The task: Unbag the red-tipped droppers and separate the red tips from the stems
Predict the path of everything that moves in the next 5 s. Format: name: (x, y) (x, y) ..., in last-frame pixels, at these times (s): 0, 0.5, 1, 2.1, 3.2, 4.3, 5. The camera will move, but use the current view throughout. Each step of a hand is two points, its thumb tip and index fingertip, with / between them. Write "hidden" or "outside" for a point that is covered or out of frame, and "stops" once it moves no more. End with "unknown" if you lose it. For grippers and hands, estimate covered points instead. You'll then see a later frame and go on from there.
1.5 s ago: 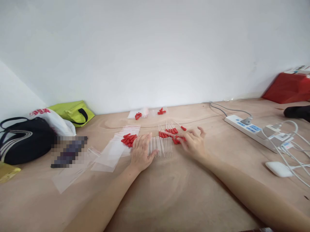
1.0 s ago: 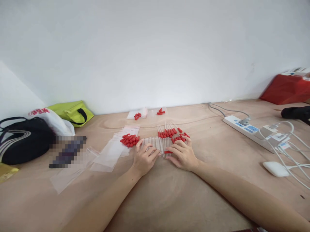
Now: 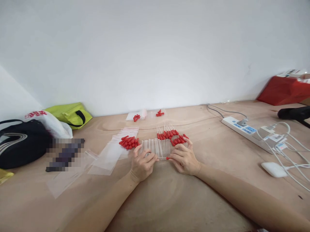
red dropper tip: (168, 158) (181, 134) (188, 130) (189, 137) (189, 137) (189, 137) hidden
clear dropper stem: (162, 159) (147, 140) (149, 144) hidden hidden hidden hidden
red dropper tip: hidden hidden hidden hidden (181, 124) (167, 157) (189, 130)
clear dropper stem: hidden hidden hidden hidden (175, 116) (162, 157) (148, 138)
left hand: (156, 157)/(158, 158) (143, 147)/(147, 139) (148, 148)/(151, 147) (151, 155)/(151, 147) (153, 160)/(148, 140) (159, 156)/(161, 158) (143, 146)/(148, 140)
right hand: (171, 159)/(170, 159) (184, 137)/(181, 136) (189, 133)/(190, 133) (192, 132)/(191, 138) (182, 127)/(183, 129) (170, 156)/(169, 157) (191, 134)/(190, 130)

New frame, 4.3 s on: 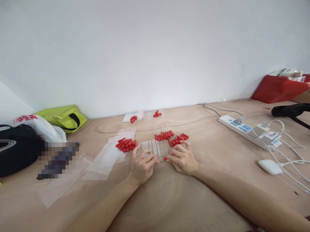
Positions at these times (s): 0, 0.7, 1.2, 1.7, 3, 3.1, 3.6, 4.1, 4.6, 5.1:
red dropper tip: (165, 159) (187, 131) (183, 134) (182, 136) hidden hidden hidden hidden hidden hidden
clear dropper stem: (160, 159) (145, 140) (149, 146) (147, 146) hidden hidden hidden hidden hidden hidden
red dropper tip: hidden hidden hidden hidden (171, 133) (171, 133) (173, 146) (169, 151) (167, 158) (180, 138)
clear dropper stem: hidden hidden hidden hidden hidden hidden (164, 144) (159, 154) (159, 158) (143, 147)
left hand: (157, 158)/(159, 160) (140, 148)/(145, 142) (147, 152)/(151, 151) (146, 151)/(150, 143) (153, 160)/(150, 146) (153, 160)/(149, 145) (159, 161)/(151, 142) (154, 155)/(156, 153) (154, 158)/(156, 161) (136, 154)/(140, 147)
right hand: (168, 158)/(167, 159) (189, 134)/(188, 131) (184, 135)/(185, 136) (184, 134)/(185, 136) (168, 137)/(170, 135) (169, 136)/(170, 134) (178, 147)/(175, 145) (173, 152)/(170, 151) (168, 159)/(168, 159) (183, 145)/(179, 142)

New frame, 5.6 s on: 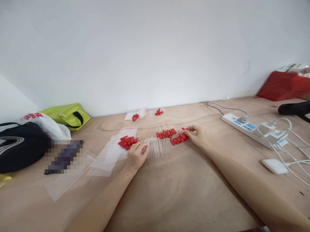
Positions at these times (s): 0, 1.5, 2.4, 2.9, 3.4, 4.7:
red dropper tip: hidden (165, 133) (166, 151) (165, 154) (166, 157) (186, 133)
clear dropper stem: hidden hidden (159, 153) (159, 156) (161, 157) (139, 142)
left hand: (146, 145)/(147, 147) (155, 159)/(153, 143) (156, 153)/(157, 154) (155, 154)/(156, 157) (157, 156)/(157, 158) (136, 148)/(140, 145)
right hand: (185, 129)/(186, 130) (168, 130)/(171, 132) (168, 152)/(166, 150) (169, 156)/(171, 156) (171, 158)/(172, 159) (188, 135)/(187, 133)

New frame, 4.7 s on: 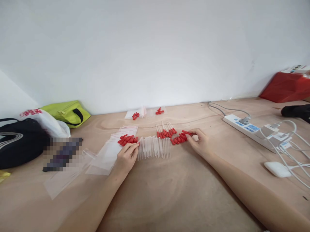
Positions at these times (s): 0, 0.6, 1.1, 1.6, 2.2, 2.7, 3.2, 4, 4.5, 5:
clear dropper stem: (139, 141) (140, 149) hidden hidden hidden hidden hidden hidden hidden hidden
red dropper tip: hidden hidden hidden (175, 129) (170, 150) (163, 159) (173, 151) hidden hidden hidden
clear dropper stem: hidden hidden hidden (171, 123) (156, 151) (157, 160) (142, 151) (161, 144) hidden hidden
left hand: (135, 147)/(140, 145) (143, 153)/(143, 148) (142, 158)/(142, 147) (141, 156)/(142, 147) (145, 154)/(145, 146) (154, 158)/(155, 161) (138, 154)/(141, 154) (163, 148)/(165, 150) (171, 163)/(167, 153) (170, 160)/(165, 146)
right hand: (189, 136)/(187, 133) (186, 135)/(185, 135) (179, 128)/(180, 130) (172, 123)/(176, 125) (172, 152)/(168, 149) (167, 159)/(165, 159) (177, 153)/(174, 154) (172, 134)/(175, 134) (174, 132)/(177, 134) (179, 127)/(180, 126)

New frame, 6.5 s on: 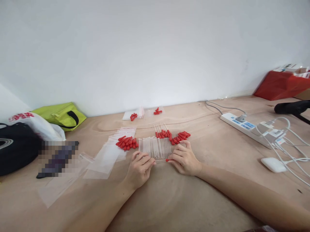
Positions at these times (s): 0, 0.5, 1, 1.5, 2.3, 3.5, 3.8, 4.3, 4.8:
red dropper tip: (168, 160) (179, 124) (177, 130) hidden hidden hidden hidden hidden hidden
clear dropper stem: (160, 160) (152, 140) (163, 146) hidden hidden hidden hidden hidden hidden
red dropper tip: hidden hidden hidden (169, 131) (171, 133) (166, 162) (167, 162) (175, 132) (178, 127)
clear dropper stem: hidden hidden hidden (165, 127) (162, 128) (160, 162) (161, 162) (154, 145) (159, 145)
left hand: (152, 161)/(154, 163) (149, 151)/(154, 143) (164, 152)/(168, 151) (171, 160)/(169, 151) (151, 156)/(146, 144) (157, 161)/(158, 164) (156, 161)/(157, 164) (149, 154)/(155, 145) (160, 149)/(163, 149)
right hand: (171, 159)/(171, 160) (180, 126)/(177, 123) (171, 135)/(175, 134) (168, 129)/(172, 131) (171, 134)/(172, 136) (169, 163)/(169, 163) (171, 163)/(172, 164) (179, 134)/(175, 130) (174, 129)/(176, 131)

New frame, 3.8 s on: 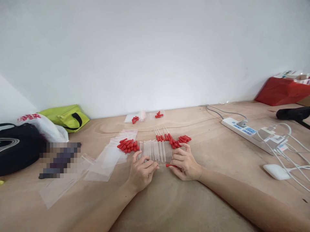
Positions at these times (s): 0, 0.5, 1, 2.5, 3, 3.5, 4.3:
red dropper tip: (168, 166) (176, 135) (179, 131) hidden hidden hidden hidden
clear dropper stem: (162, 166) (156, 148) (160, 148) hidden hidden hidden hidden
red-tipped dropper: hidden hidden hidden (170, 128) (164, 157) (163, 161) (165, 162)
left hand: (157, 164)/(158, 167) (150, 157)/(156, 148) (161, 152)/(164, 153) (167, 162)/(163, 150) (156, 161)/(158, 155) (157, 162)/(159, 163) (156, 163)/(159, 165)
right hand: (172, 167)/(173, 168) (180, 138)/(176, 134) (175, 133)/(177, 134) (171, 130)/(173, 131) (174, 157)/(174, 159) (169, 162)/(168, 160) (173, 164)/(172, 165)

